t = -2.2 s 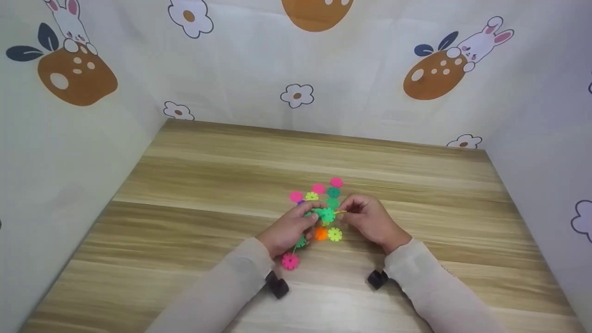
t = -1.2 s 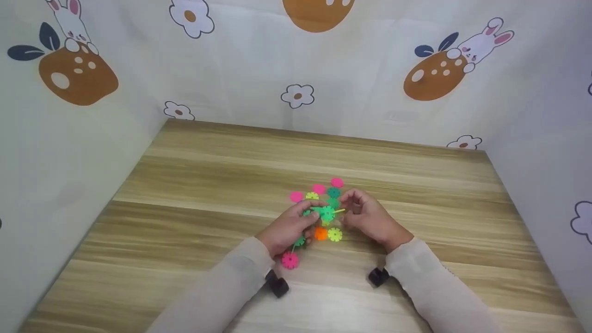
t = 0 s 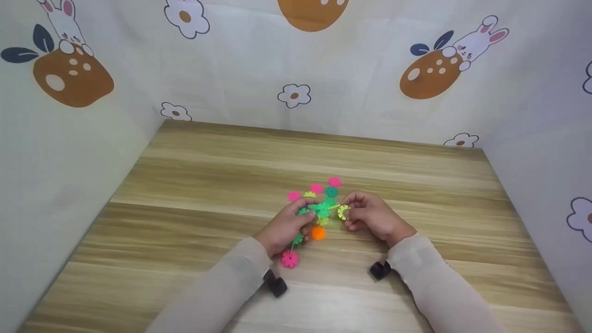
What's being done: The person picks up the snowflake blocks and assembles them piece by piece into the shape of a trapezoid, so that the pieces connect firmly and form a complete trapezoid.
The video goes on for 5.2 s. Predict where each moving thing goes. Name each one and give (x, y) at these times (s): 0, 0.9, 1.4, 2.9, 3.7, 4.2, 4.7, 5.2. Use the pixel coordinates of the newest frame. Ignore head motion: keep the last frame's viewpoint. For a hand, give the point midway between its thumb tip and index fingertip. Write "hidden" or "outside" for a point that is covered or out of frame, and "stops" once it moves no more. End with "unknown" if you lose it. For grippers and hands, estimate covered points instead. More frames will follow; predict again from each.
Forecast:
yellow snowflake block: (343, 212) (343, 210) (340, 207) (329, 200) stops
green snowflake block: (330, 202) (330, 202) (330, 202) (336, 222) (331, 213) stops
right hand: (339, 214) (338, 208) (336, 206) (333, 226) (334, 218) stops

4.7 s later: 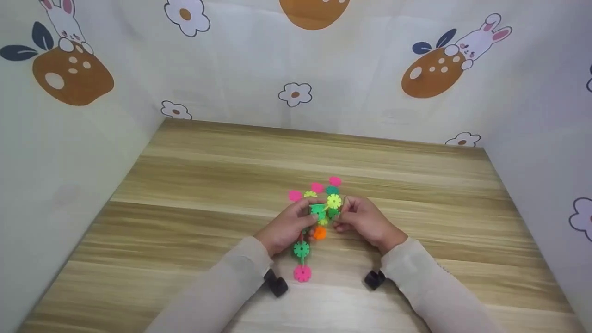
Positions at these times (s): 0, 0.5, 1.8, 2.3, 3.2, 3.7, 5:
snowflake block assembly: (313, 222) (313, 222) (313, 222) (313, 223) (306, 236) stops
yellow snowflake block: (334, 202) (334, 200) (334, 200) (333, 200) (324, 205) (319, 199) (321, 201)
green snowflake block: (333, 214) (333, 212) (334, 210) (333, 211) (326, 216) (321, 211) (323, 213)
right hand: (335, 220) (332, 217) (328, 207) (326, 209) (319, 211) (327, 219) (325, 223)

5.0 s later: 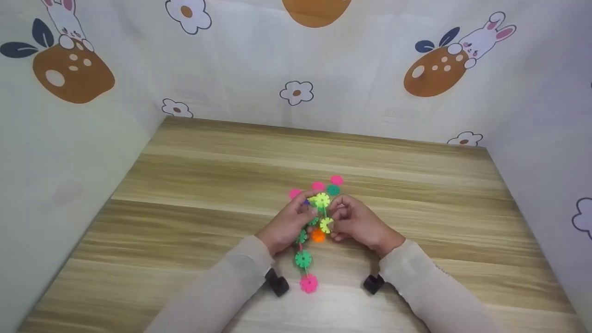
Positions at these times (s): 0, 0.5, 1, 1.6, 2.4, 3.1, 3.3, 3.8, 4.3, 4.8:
yellow snowflake block: (322, 200) (323, 201) (323, 201) (322, 201) (316, 198) (313, 195) stops
yellow snowflake block: (326, 225) (326, 223) (326, 223) (325, 223) (322, 218) stops
orange snowflake block: (318, 236) (318, 236) (318, 236) (318, 236) (318, 236) (324, 234) (324, 233) (327, 233) (325, 224) (325, 224)
right hand: (326, 223) (326, 217) (324, 211) (324, 212) (327, 222) (327, 238) (323, 238) (324, 235) (324, 228) (326, 230)

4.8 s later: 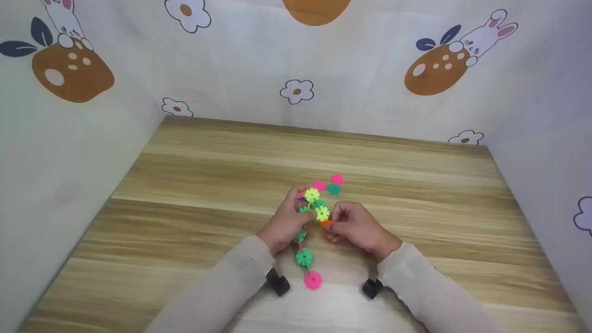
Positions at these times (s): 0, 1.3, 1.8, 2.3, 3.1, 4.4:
teal snowflake block: (333, 189) (333, 189) (333, 189) (331, 187) (333, 208) (331, 233)
right hand: (326, 229) (318, 219) (326, 204) (331, 200) (332, 211) (328, 226)

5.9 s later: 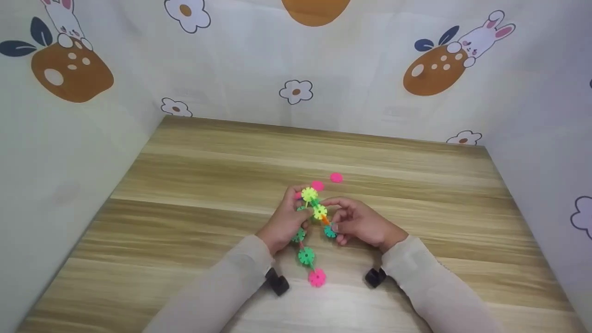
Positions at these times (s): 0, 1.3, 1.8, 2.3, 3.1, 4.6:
yellow snowflake block: (309, 194) (302, 190) (294, 186) stops
green snowflake block: (314, 203) (309, 199) (301, 193) stops
yellow snowflake block: (320, 212) (315, 207) (309, 199) stops
orange snowflake block: (325, 221) (321, 216) (314, 208) (314, 206) (315, 206) (319, 202)
teal snowflake block: (329, 231) (325, 225) (321, 218) (322, 215) (323, 213) (328, 208)
pink snowflake block: (336, 178) (335, 186) (337, 204) (338, 216) (334, 220) (337, 214)
left hand: (308, 200) (302, 197) (292, 190) stops
right hand: (322, 219) (339, 194) (333, 207) (334, 219) (330, 224) (336, 214)

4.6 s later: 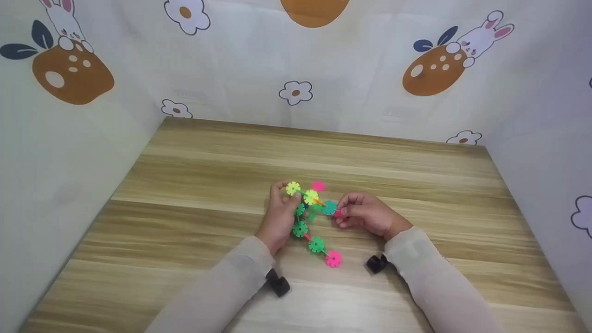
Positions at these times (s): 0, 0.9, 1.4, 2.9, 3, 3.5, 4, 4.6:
snowflake block assembly: (302, 225) (302, 223) (303, 225) (312, 216) (315, 212) (340, 197) (342, 199) (344, 205)
yellow snowflake block: (293, 189) (292, 187) (295, 187) (293, 185) (298, 182) (328, 163) (341, 165) (343, 172)
yellow snowflake block: (311, 197) (310, 196) (312, 198) (310, 199) (312, 198) (328, 182) (332, 185) (332, 190)
teal snowflake block: (328, 208) (328, 206) (330, 210) (320, 218) (322, 217) (324, 212) stops
pink snowflake block: (338, 215) (337, 213) (338, 216) (326, 229) (328, 227) (325, 217) hidden hidden
left hand: (291, 190) (290, 189) (294, 190) (294, 187) (295, 186) (309, 194) (319, 211) (319, 214)
right hand: (336, 214) (329, 208) (327, 211) (309, 225) (311, 222) (327, 206) (333, 199) (334, 201)

